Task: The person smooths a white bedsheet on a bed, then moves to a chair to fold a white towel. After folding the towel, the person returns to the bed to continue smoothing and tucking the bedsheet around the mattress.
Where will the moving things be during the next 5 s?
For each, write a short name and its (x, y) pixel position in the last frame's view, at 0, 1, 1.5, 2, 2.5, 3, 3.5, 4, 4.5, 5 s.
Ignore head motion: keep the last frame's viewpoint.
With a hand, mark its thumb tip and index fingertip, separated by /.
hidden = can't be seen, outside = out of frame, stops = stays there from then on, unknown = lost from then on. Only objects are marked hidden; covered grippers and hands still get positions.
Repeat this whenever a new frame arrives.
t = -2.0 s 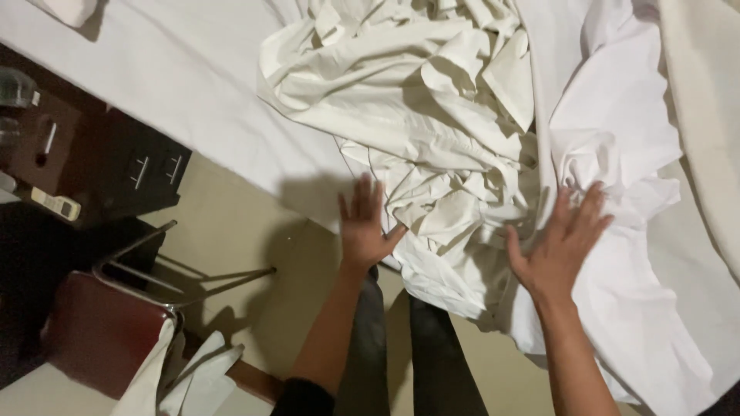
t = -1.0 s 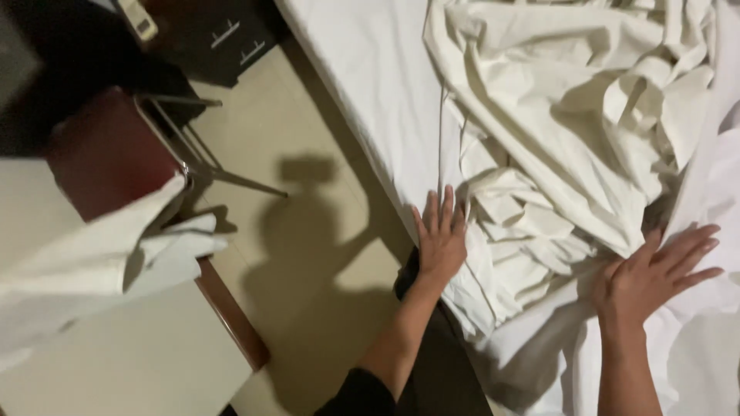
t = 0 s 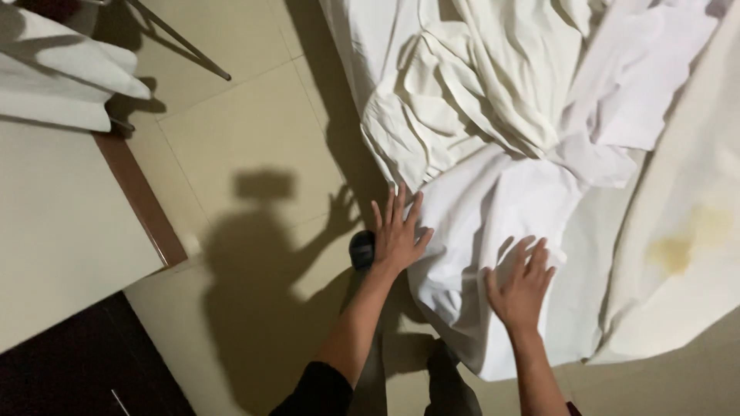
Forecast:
white bedsheet: (549, 179) (549, 179) (549, 179) (549, 179) (549, 179) (549, 179) (549, 179) (512, 219) (560, 294) (577, 314)
left hand: (432, 232)/(422, 194) (471, 318)/(454, 292) (481, 331)/(457, 306) (516, 329)/(483, 317) (520, 333)/(498, 321) (503, 310)/(475, 306) (481, 305)/(460, 301) (469, 295)/(458, 285) (578, 364)/(556, 345) (511, 335)/(494, 335)
right hand: (488, 270)/(528, 239) (536, 339)/(560, 303) (527, 341)/(547, 307) (580, 345)/(591, 307) (577, 332)/(588, 302) (543, 313)/(552, 292) (522, 303)/(530, 288) (517, 292)/(515, 290) (582, 317)/(587, 320) (592, 364)/(608, 347)

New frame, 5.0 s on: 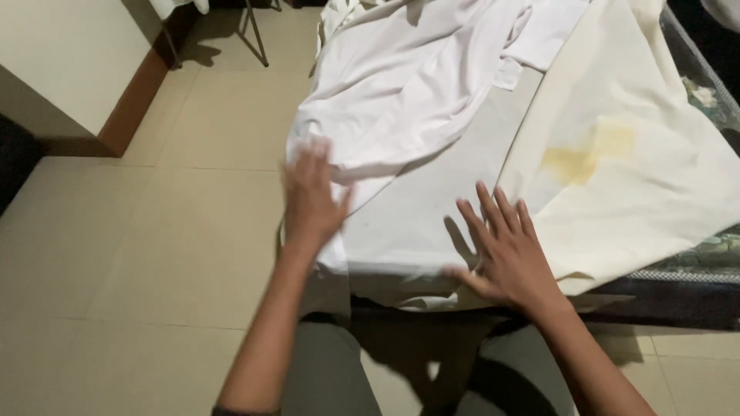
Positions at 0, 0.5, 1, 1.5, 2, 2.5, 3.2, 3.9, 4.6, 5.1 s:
white bedsheet: (416, 87) (394, 99) (394, 99) (427, 90) (430, 71) (441, 62) stops
cream sheet with yellow stain: (584, 144) (584, 144) (589, 159) (593, 157) (561, 144) (581, 155) (597, 142) (606, 148) (617, 156) (604, 150)
left hand: (350, 186)/(325, 141) (439, 261)/(420, 198) (435, 244)/(415, 188) (447, 199)/(425, 160) (405, 187)/(399, 170) (454, 218)/(433, 188) (569, 269)/(542, 210) (563, 255)/(564, 219) (571, 255)/(543, 207) (559, 233)/(538, 195)
right hand: (447, 266)/(462, 198) (486, 270)/(467, 220) (503, 294)/(487, 210) (504, 198)/(503, 134) (504, 196)/(494, 171) (556, 226)/(547, 199) (568, 216)/(567, 174) (607, 226)/(595, 200) (625, 290)/(640, 227) (601, 250)/(608, 201)

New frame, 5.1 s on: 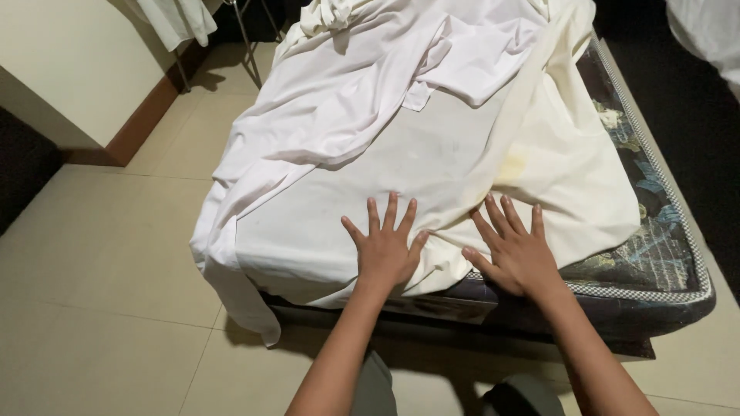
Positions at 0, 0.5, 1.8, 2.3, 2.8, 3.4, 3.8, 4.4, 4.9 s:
cream sheet with yellow stain: (503, 162) (509, 151) (515, 147) (511, 131) (509, 128) (517, 153) (527, 165) (503, 165) (477, 147)
left hand: (427, 234)/(412, 199) (425, 224)/(416, 192) (449, 216)/(424, 184) (482, 254)/(431, 188) (451, 234)/(430, 182) (448, 262)/(467, 212) (466, 292)/(500, 249) (521, 282)/(519, 218) (461, 201)/(465, 179)
right hand: (466, 253)/(476, 206) (464, 284)/(479, 210) (477, 236)/(487, 180) (488, 217)/(477, 172) (501, 226)/(479, 182) (535, 281)/(516, 229) (553, 307)/(529, 255) (553, 235)/(536, 193) (568, 221)/(553, 178)

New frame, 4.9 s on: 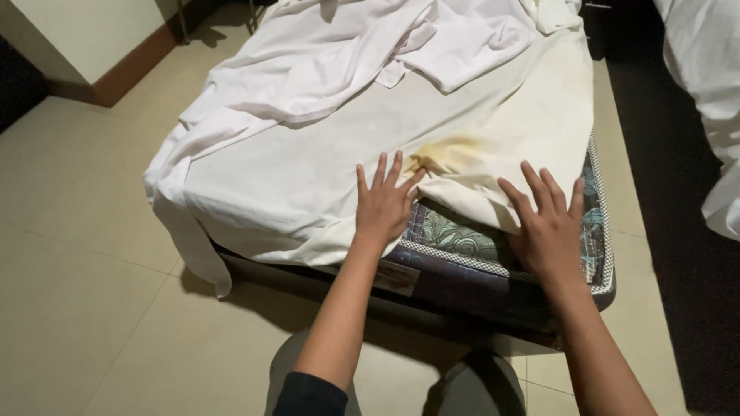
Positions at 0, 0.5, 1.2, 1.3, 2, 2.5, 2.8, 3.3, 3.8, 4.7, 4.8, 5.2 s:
cream sheet with yellow stain: (439, 139) (434, 132) (440, 143) (445, 147) (478, 165) (486, 162) (475, 161) (456, 161) (455, 155) (520, 157) (528, 156) (503, 155)
left hand: (418, 190)/(426, 169) (424, 198)/(416, 162) (429, 208)/(428, 167) (432, 211)/(431, 171) (483, 286)/(516, 253) (532, 284)/(521, 221) (529, 238)/(499, 188) (508, 215)/(490, 178) (503, 204)/(481, 167) (531, 222)/(497, 178) (532, 221)/(505, 184) (512, 213)/(502, 193)
right hand: (513, 224)/(503, 179) (497, 179)/(497, 137) (504, 205)/(495, 153) (513, 206)/(501, 157) (587, 273)/(567, 224) (575, 263)/(577, 202) (602, 230)/(599, 181) (518, 180)/(510, 160) (524, 190)/(517, 155) (606, 256)/(589, 200) (603, 256)/(587, 198) (566, 246)/(537, 214)

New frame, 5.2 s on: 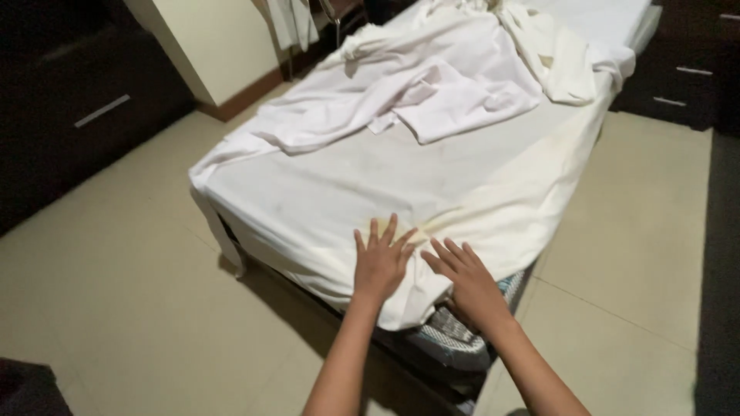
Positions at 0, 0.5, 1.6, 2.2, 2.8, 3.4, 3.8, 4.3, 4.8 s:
cream sheet with yellow stain: (410, 194) (408, 209) (411, 204) (414, 210) (412, 195) (411, 182) (407, 176) (399, 171) (406, 179)
left hand: (413, 247)/(416, 229) (414, 258)/(413, 243) (418, 305)/(420, 279) (412, 304)/(414, 284) (382, 231)/(386, 213) (422, 246)/(399, 202) (419, 239)/(403, 199) (404, 230)/(399, 197) (390, 238)/(403, 209)
right hand: (456, 291)/(424, 251) (473, 295)/(443, 268) (473, 299)/(440, 270) (468, 282)/(455, 271) (456, 284)/(449, 273) (429, 236)/(433, 200) (426, 232)/(428, 191) (437, 222)/(430, 185) (451, 238)/(438, 209)

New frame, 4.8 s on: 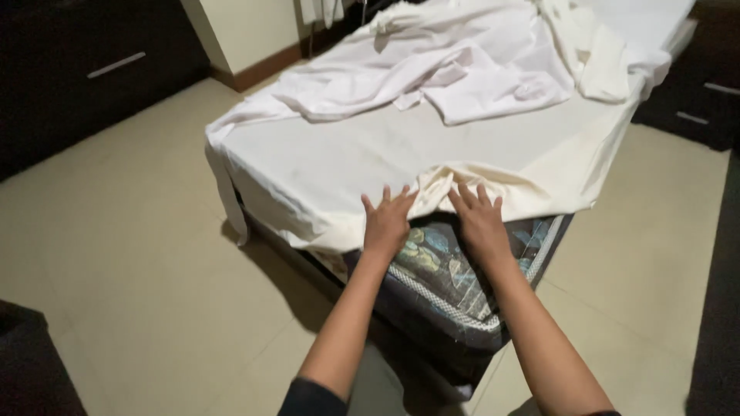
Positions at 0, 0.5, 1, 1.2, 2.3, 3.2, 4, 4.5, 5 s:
cream sheet with yellow stain: (422, 156) (437, 172) (452, 184) (461, 188) (433, 181) (434, 180) (438, 199) stops
left hand: (398, 214)/(415, 187) (417, 252)/(439, 218) (438, 290)/(464, 255) (482, 293)/(474, 233) (457, 263)/(443, 211) (431, 248)/(441, 216) (436, 306)/(447, 267) (442, 330)/(441, 298) (473, 328)/(439, 256)
right hand: (460, 220)/(451, 190) (506, 261)/(487, 222) (546, 302)/(524, 260) (511, 304)/(494, 246) (476, 239)/(471, 203) (465, 240)/(453, 211) (490, 308)/(464, 274) (499, 328)/(477, 295) (477, 326)/(473, 253)

